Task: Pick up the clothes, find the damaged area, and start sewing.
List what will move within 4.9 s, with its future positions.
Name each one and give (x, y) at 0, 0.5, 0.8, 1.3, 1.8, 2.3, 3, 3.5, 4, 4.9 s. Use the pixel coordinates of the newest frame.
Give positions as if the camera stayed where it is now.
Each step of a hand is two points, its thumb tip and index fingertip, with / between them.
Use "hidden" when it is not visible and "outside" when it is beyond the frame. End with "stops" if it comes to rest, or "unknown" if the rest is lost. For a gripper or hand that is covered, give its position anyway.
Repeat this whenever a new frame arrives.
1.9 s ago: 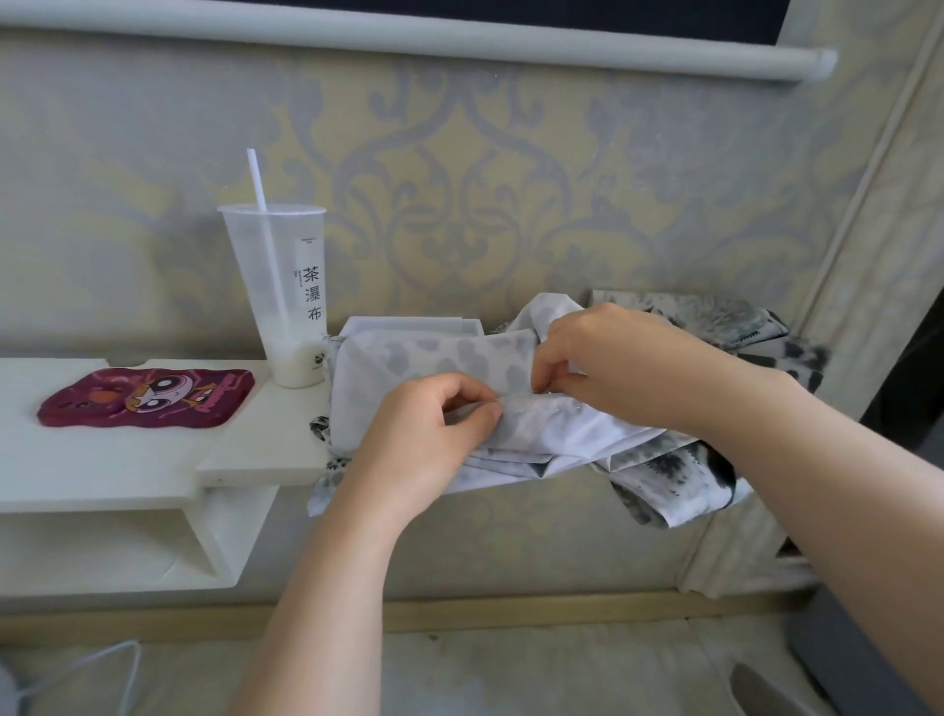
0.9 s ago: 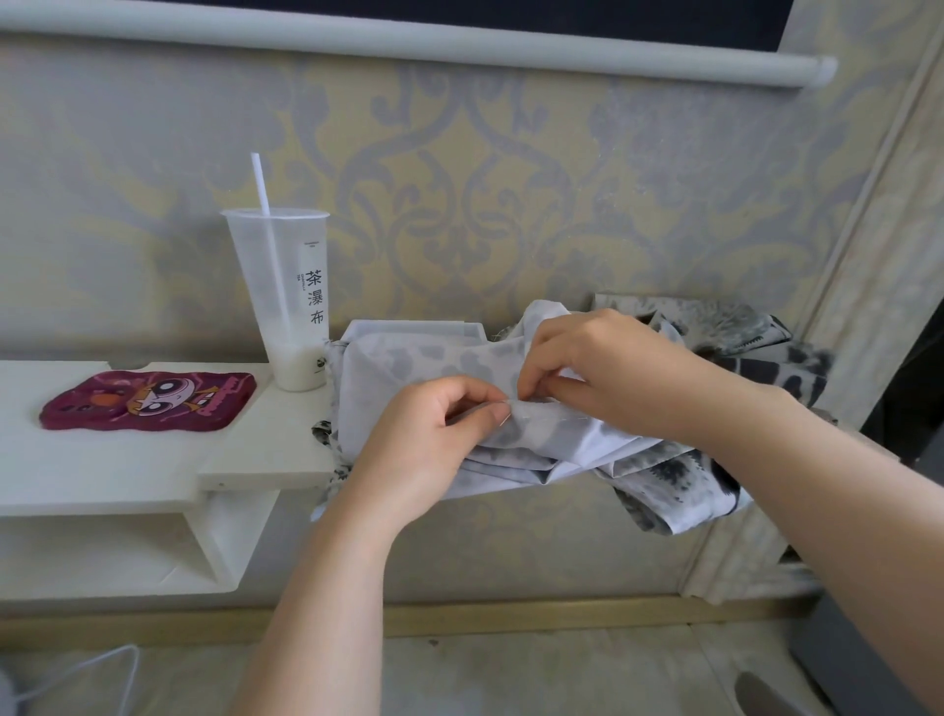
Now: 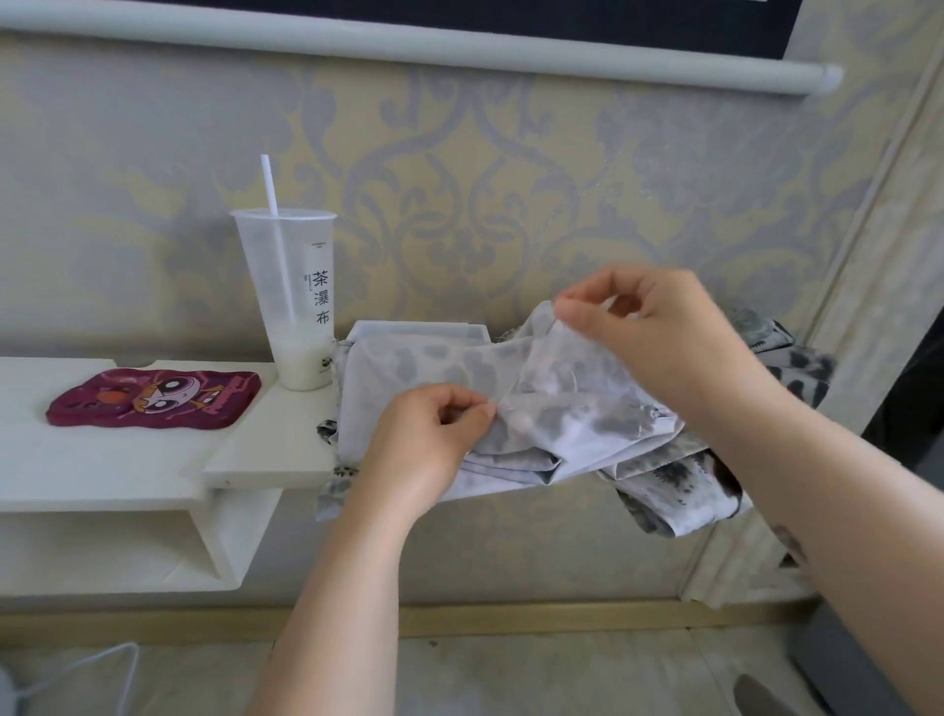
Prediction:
sewing needle with white thread: (558, 300) (542, 358) (543, 371) (529, 423) (531, 380) (544, 485) (540, 377) (553, 354) (519, 405) (511, 419)
right hand: (556, 295)/(565, 310) (505, 402)/(511, 416) (498, 411)/(511, 421) (518, 418)/(532, 428) (494, 400)/(506, 411) (530, 517)/(544, 518) (534, 387)/(540, 403) (536, 341)/(540, 367) (522, 404)/(519, 450) (519, 413)/(524, 452)

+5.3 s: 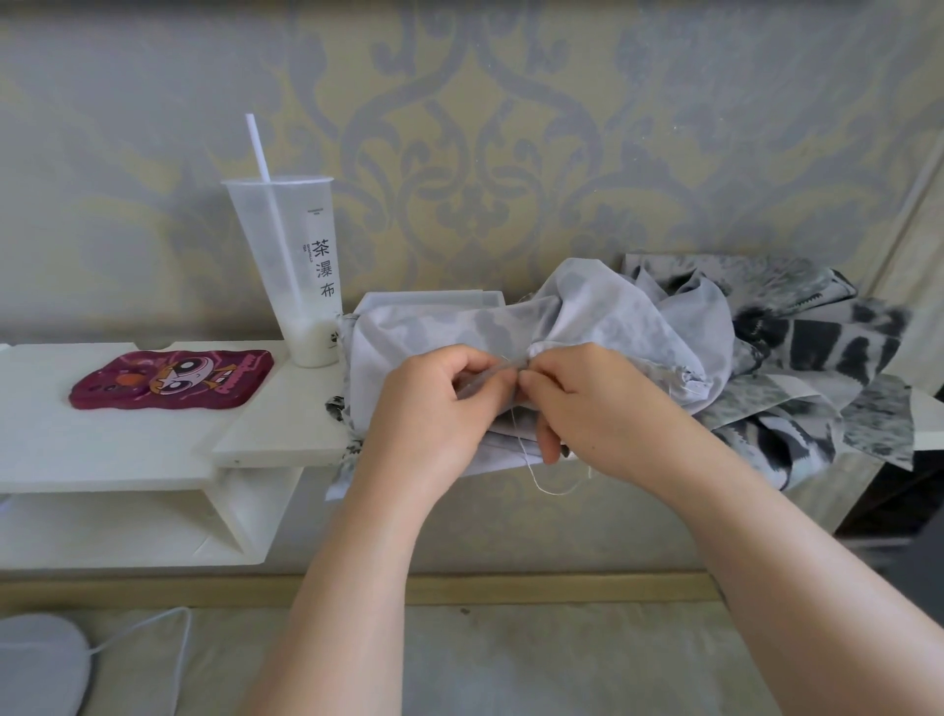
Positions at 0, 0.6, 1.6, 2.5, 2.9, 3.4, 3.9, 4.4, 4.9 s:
grey and black patterned garment: (580, 372) (578, 373) (576, 372) (573, 390) stops
sewing needle with white thread: (518, 381) (502, 385) (511, 368) (514, 336) (572, 190) (554, 290) (574, 240) (644, 184) (545, 308)
left hand: (513, 365)/(518, 376) (489, 358)/(504, 369) (500, 348)/(514, 355) (505, 337)/(515, 339) (491, 342)/(504, 352) (492, 348)/(509, 360) (487, 351)/(504, 364) stops
right hand: (526, 370)/(530, 418) (499, 411)/(524, 411) (515, 367)/(508, 369) (514, 322)/(494, 338) (561, 225)/(556, 248) (546, 314)/(560, 315) (561, 259)/(565, 295) (618, 206)/(594, 241) (540, 308)/(558, 368)

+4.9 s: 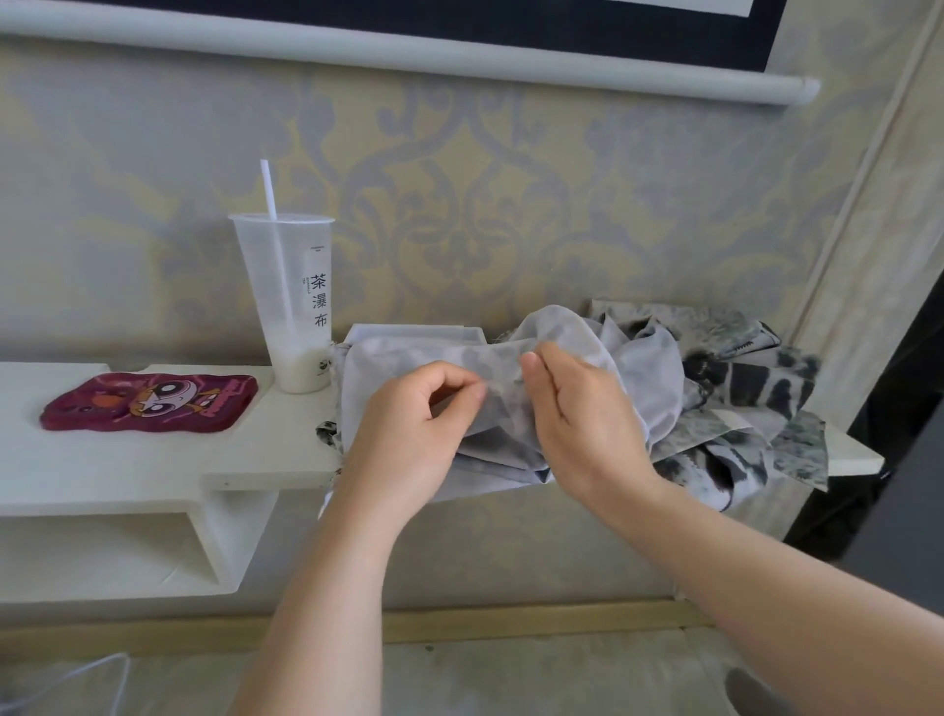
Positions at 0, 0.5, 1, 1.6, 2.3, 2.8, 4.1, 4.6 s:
sewing needle with white thread: (531, 347) (541, 377) (516, 403) (514, 412) (512, 415) (507, 412) (501, 404) (505, 402)
left hand: (481, 382)/(491, 393) (515, 419)/(517, 431) (504, 420)/(512, 429) (498, 414)/(503, 423) (492, 412)/(499, 424) (488, 413)/(494, 425) (488, 406)/(498, 418) (487, 401)/(497, 411)
right hand: (527, 346)/(542, 399) (532, 379)/(548, 393) (519, 397)/(554, 411) (551, 391)/(554, 400) (528, 404)/(554, 407) (535, 398)/(553, 403) (501, 390)/(504, 391) (511, 407)/(504, 411)

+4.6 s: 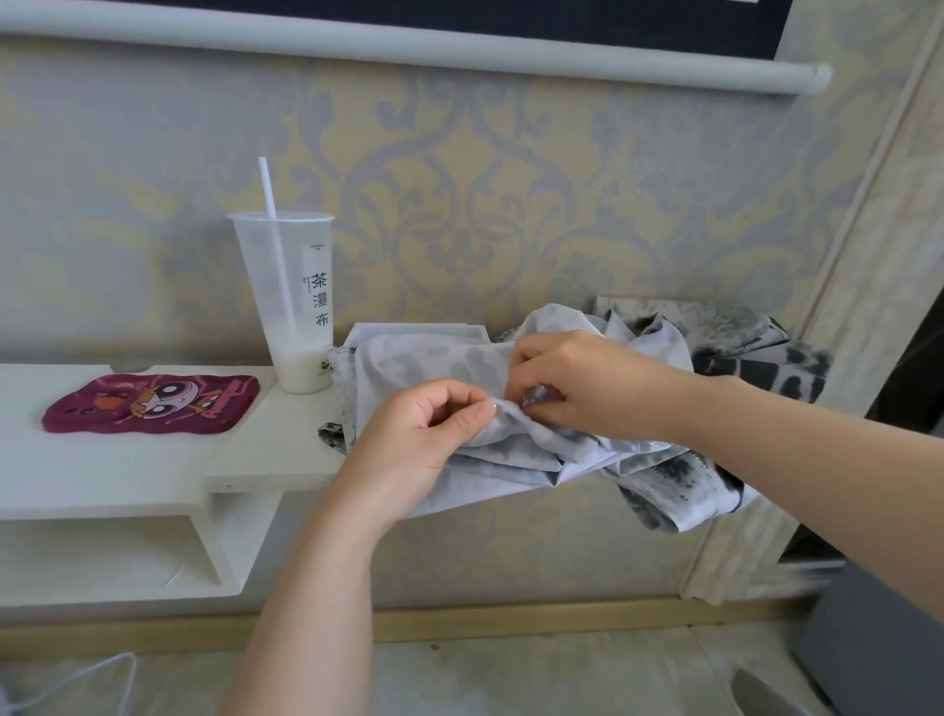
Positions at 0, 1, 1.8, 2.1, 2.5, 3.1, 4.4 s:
sewing needle with white thread: (509, 402) (489, 374) (507, 378) (526, 408) (515, 376) (518, 387) (488, 407)
left hand: (492, 400)/(502, 411) (479, 390)/(485, 404) (476, 392)/(482, 404) (470, 397)/(481, 410) (478, 395)/(488, 402) (476, 391)/(480, 400) (468, 402)/(481, 405)
right hand: (516, 406)/(508, 410) (486, 348)/(490, 361) (496, 365)/(509, 388) (513, 407)/(505, 436) (473, 416)/(486, 428) (496, 394)/(505, 390) (495, 409)/(493, 404)

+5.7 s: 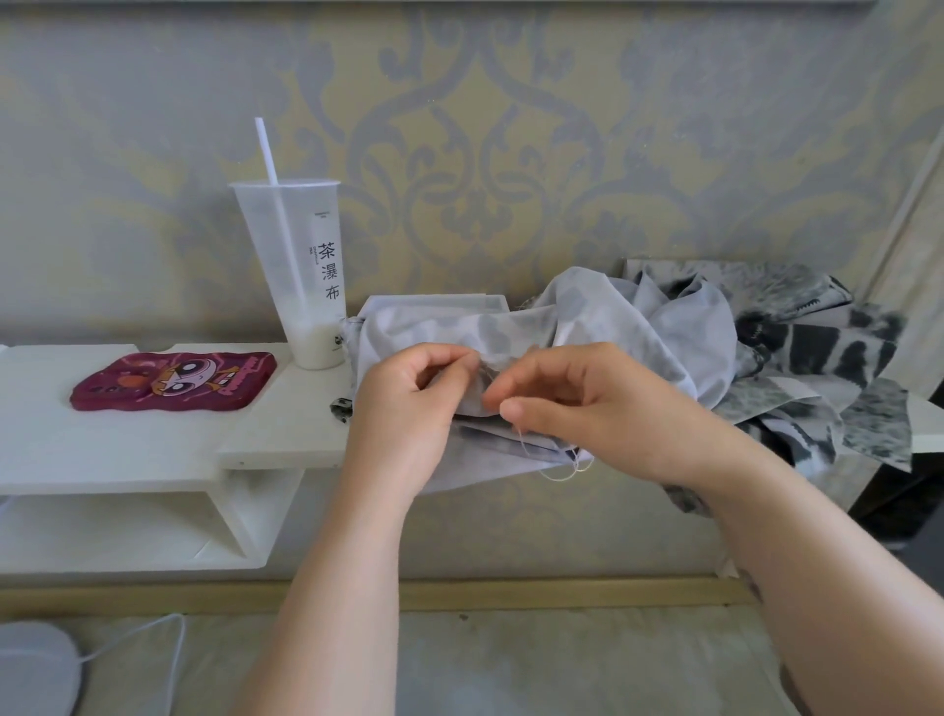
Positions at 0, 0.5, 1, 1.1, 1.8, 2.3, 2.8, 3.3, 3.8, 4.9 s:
sewing needle with white thread: (488, 379) (552, 319) (564, 252) (539, 222) (597, 201) (535, 306) (531, 343) (533, 396) (530, 399) (509, 390)
left hand: (474, 352)/(484, 352) (489, 345)/(502, 345) (489, 353)/(503, 358) (488, 352)/(501, 358) (486, 351)/(500, 360) (502, 362)/(513, 369) (508, 403)/(512, 409) (502, 402)/(507, 406) stops
right hand: (497, 403)/(487, 407) (540, 322)/(545, 341) (558, 235)/(551, 250) (536, 249)/(537, 278) (605, 214)/(592, 240) (559, 325)/(557, 334) (554, 353)/(558, 365) (550, 388)/(534, 396) (553, 387)/(532, 397) (526, 395)/(504, 383)

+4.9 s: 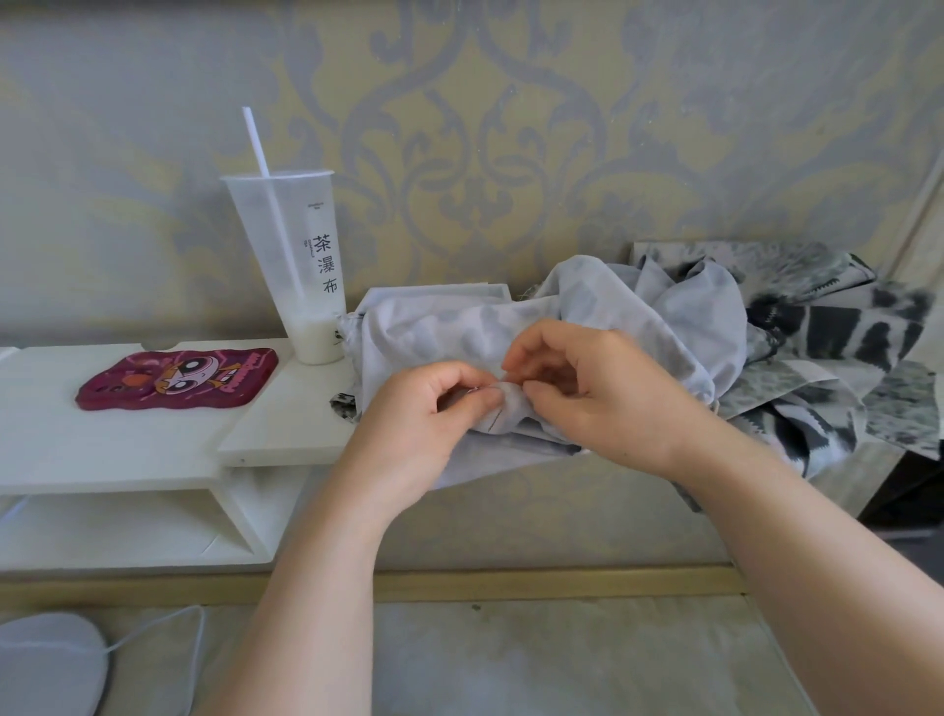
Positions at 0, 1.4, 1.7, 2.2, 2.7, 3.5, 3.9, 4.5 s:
sewing needle with white thread: (509, 381) (522, 380) (543, 343) (557, 356) (588, 314) (569, 322) (533, 295) (539, 328)
left hand: (501, 387)/(513, 396) (494, 386)/(503, 390) (484, 383)/(495, 395) (484, 377)/(495, 379) (477, 370)/(489, 376) (488, 375)/(494, 379) stops
right hand: (527, 386)/(503, 374) (485, 415)/(507, 420) (542, 297)/(568, 323) (512, 423)/(529, 429) (494, 352)/(503, 370) (566, 324)/(568, 326) (552, 310)/(546, 352) (503, 393)/(557, 378)

